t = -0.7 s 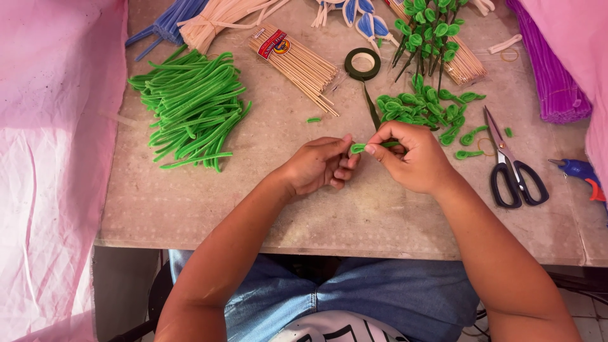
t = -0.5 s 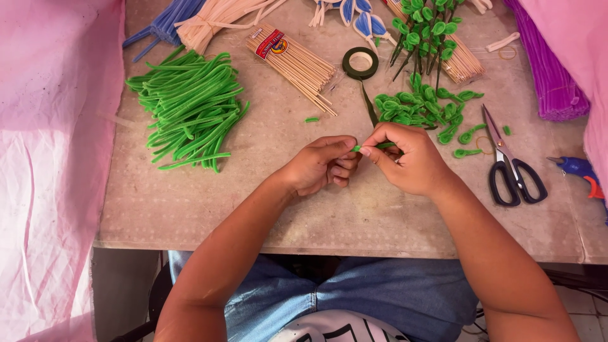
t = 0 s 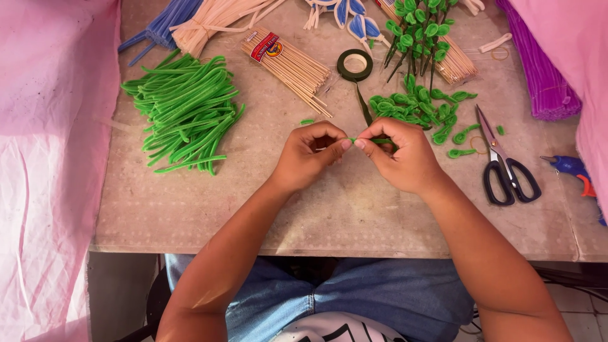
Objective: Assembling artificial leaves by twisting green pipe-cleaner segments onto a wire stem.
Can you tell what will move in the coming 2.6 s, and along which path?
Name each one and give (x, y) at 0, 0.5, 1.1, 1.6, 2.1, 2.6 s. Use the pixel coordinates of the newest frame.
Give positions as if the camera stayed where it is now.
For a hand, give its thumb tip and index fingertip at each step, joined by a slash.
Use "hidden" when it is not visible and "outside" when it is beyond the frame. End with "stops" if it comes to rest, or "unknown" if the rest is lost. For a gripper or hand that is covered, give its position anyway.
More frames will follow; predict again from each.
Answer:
green pipe-cleaner segment with looped end: (367, 141) (364, 144) (366, 145) (368, 121) (357, 135) (369, 123)
left hand: (349, 142)/(347, 143) (348, 149)/(351, 147) (344, 139)/(350, 140) (355, 138)/(356, 130) (349, 148)/(351, 152) (354, 139)/(356, 132)
right hand: (359, 142)/(361, 141) (361, 138)/(357, 138) (351, 149)/(354, 145) (358, 129)/(360, 138) (357, 140)/(355, 141) (363, 129)/(361, 128)

